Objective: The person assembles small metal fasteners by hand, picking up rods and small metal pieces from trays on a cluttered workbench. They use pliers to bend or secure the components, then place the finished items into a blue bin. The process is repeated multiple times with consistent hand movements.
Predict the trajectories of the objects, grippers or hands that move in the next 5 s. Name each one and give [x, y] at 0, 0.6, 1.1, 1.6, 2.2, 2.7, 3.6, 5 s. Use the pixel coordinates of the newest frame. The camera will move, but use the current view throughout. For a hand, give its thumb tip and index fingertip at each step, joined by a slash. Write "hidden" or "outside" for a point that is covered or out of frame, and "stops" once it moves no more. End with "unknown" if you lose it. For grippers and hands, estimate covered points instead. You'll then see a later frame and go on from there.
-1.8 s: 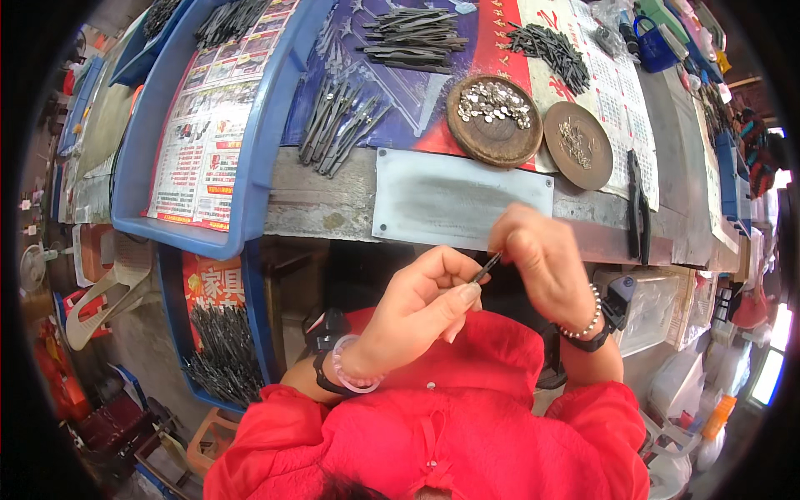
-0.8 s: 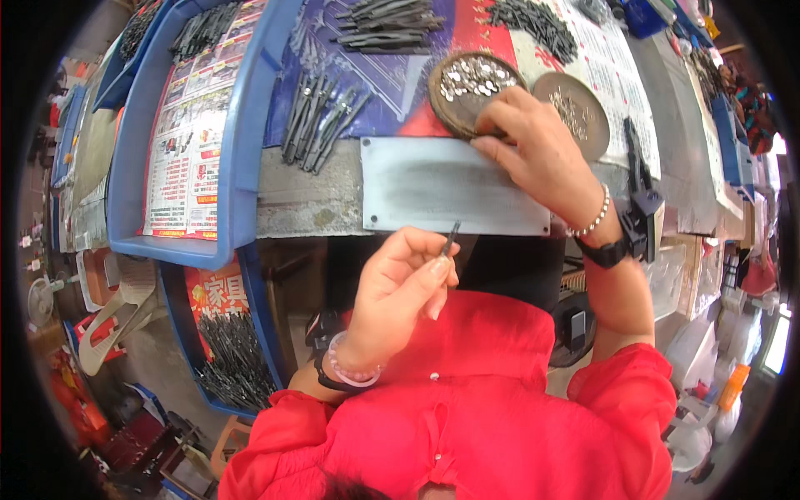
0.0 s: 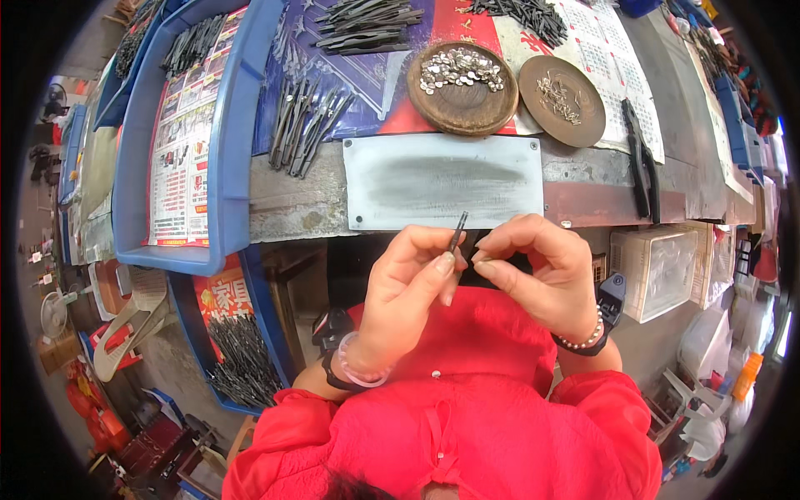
dark metal rod: [458, 234] [471, 246] [458, 244] [474, 250] [510, 269] [492, 277] [491, 292] [488, 274]
small silver metal cap: [476, 260] [462, 263] [461, 254] hidden hidden [493, 285] [489, 301] [485, 288]
left hand: [445, 260]/[456, 238] [455, 278]/[466, 249] [453, 276]/[454, 250] [459, 279]/[465, 260] [485, 297]/[496, 275] [478, 302]/[489, 277] [472, 318]/[473, 303] [468, 302]/[467, 287]
right hand: [487, 265]/[488, 256] [468, 270]/[480, 265] [461, 261]/[470, 252] [463, 260]/[478, 267] [477, 275]/[490, 278] [490, 265]/[531, 226] [465, 306]/[531, 232] [591, 209]/[579, 220]

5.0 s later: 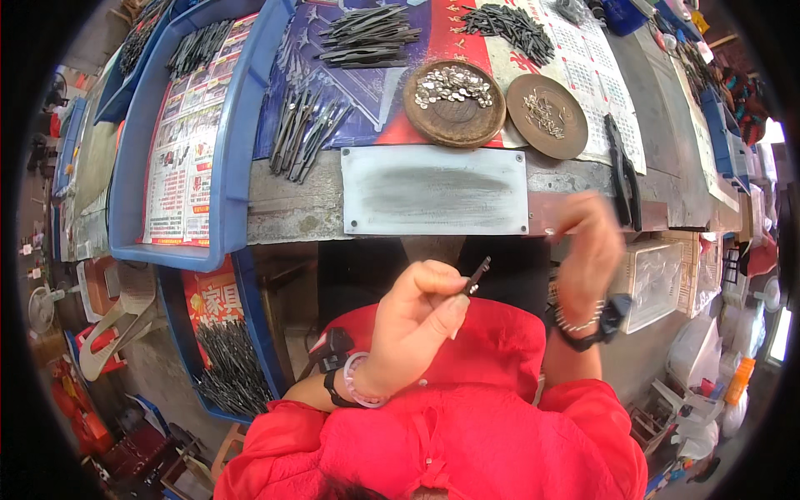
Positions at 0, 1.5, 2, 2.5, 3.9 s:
dark metal rod: [476, 276] [424, 240] [425, 244] [440, 251] [442, 267]
small silver metal cap: [474, 289] [424, 257] [424, 257] [435, 262] hidden
black-handled pliers: [622, 170] [492, 290] [484, 285] [487, 287] [483, 305]
left hand: [457, 303]/[456, 288] [408, 254]/[424, 254] [410, 256]/[417, 257] [427, 261]/[429, 265] [429, 279]/[427, 285]
right hand: [572, 214]/[562, 226] [488, 338]/[487, 297] [493, 330]/[484, 289] [499, 322]/[490, 290] [495, 346]/[493, 319]

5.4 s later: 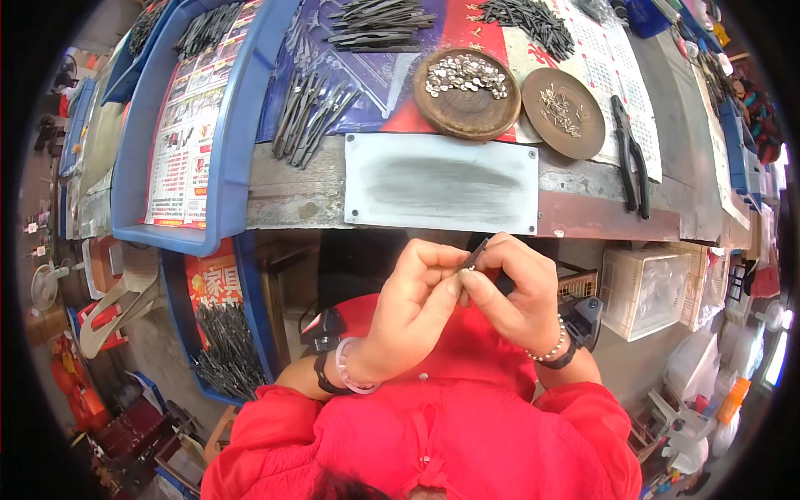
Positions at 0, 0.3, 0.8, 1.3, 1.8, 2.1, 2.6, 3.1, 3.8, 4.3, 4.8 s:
dark metal rod: [474, 255] [478, 259] [472, 259] [467, 260] [359, 148] hidden hidden hidden hidden hidden hidden
dark metal rod: hidden hidden hidden hidden hidden hidden hidden [394, 57] hidden hidden [412, 131]
left hand: [454, 283]/[460, 259] [456, 288]/[456, 264] [447, 291]/[449, 268] [444, 291]/[444, 269] [356, 175]/[355, 155] [314, 113]/[311, 100] [378, 60]/[382, 45] [376, 57]/[371, 51] [395, 75]/[387, 66] [373, 63]/[364, 67] [366, 150]/[365, 143]
right hand: [464, 276]/[476, 268] [456, 265]/[472, 269] [443, 264]/[465, 270] [441, 264]/[462, 274] [512, 243]/[495, 252] [514, 220]/[521, 223] [489, 216]/[502, 216] [483, 218]/[499, 216] [484, 205]/[502, 211] [483, 205]/[499, 210] [500, 227]/[520, 202]

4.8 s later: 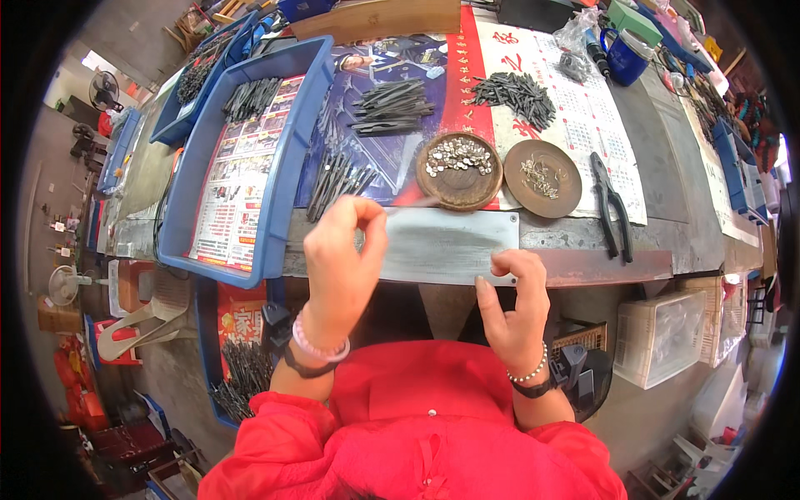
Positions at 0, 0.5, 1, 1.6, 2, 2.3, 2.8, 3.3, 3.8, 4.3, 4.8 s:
dark metal rod: [410, 205] [447, 315] [415, 327] [408, 333] [426, 325] [435, 327] [442, 323] [440, 320] [438, 318] stops
tiny metal pin: hidden hidden hidden hidden hidden [563, 168] [565, 179] [544, 194] [515, 225] [502, 237] [466, 266]
left hand: [377, 219]/[376, 214] [443, 320]/[448, 300] [409, 320]/[414, 308] [408, 327]/[418, 325] [418, 327]/[428, 327] [428, 328]/[439, 328] [436, 326]/[447, 326] [432, 321]/[443, 325] [430, 319]/[439, 323] stops
right hand: [484, 279]/[497, 257] [446, 325]/[440, 308] [541, 213]/[544, 199] [551, 175]/[559, 175] [562, 166]/[565, 168] [567, 165]/[566, 165] [570, 176]/[568, 167] [556, 198]/[553, 179] [520, 223]/[521, 218] [507, 238]/[509, 234] [471, 266]/[474, 262]

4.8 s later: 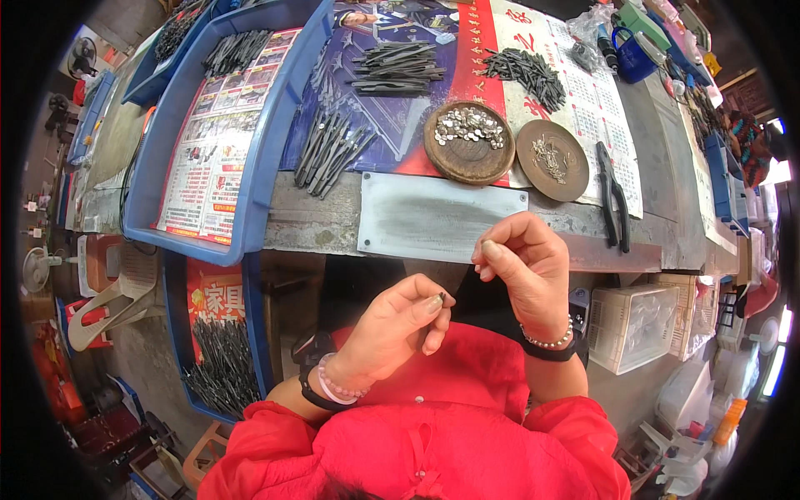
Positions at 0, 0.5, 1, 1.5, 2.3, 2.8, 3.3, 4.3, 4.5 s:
dark metal rod: [442, 297] [440, 300] [437, 298] [439, 291] [441, 285] [437, 283] [437, 280] [433, 289] [433, 288]
tiny metal pin: [481, 245] [458, 260] [454, 267] [457, 264] [449, 270] [440, 280] [442, 276] [436, 287] [436, 287]
left hand: [433, 299]/[445, 301] [430, 301]/[443, 303] [426, 299]/[439, 301] [429, 289]/[441, 295] [428, 284]/[440, 292] [422, 281]/[427, 297] [421, 279]/[423, 294] [423, 289]/[422, 297] [424, 287]/[419, 297]
right hand: [487, 246]/[490, 241] [464, 262]/[470, 260] [460, 267]/[465, 264] [463, 264]/[468, 261] [456, 272]/[461, 269] [446, 284]/[452, 281] [447, 279]/[453, 276] [439, 296]/[446, 290] [438, 297]/[446, 290]

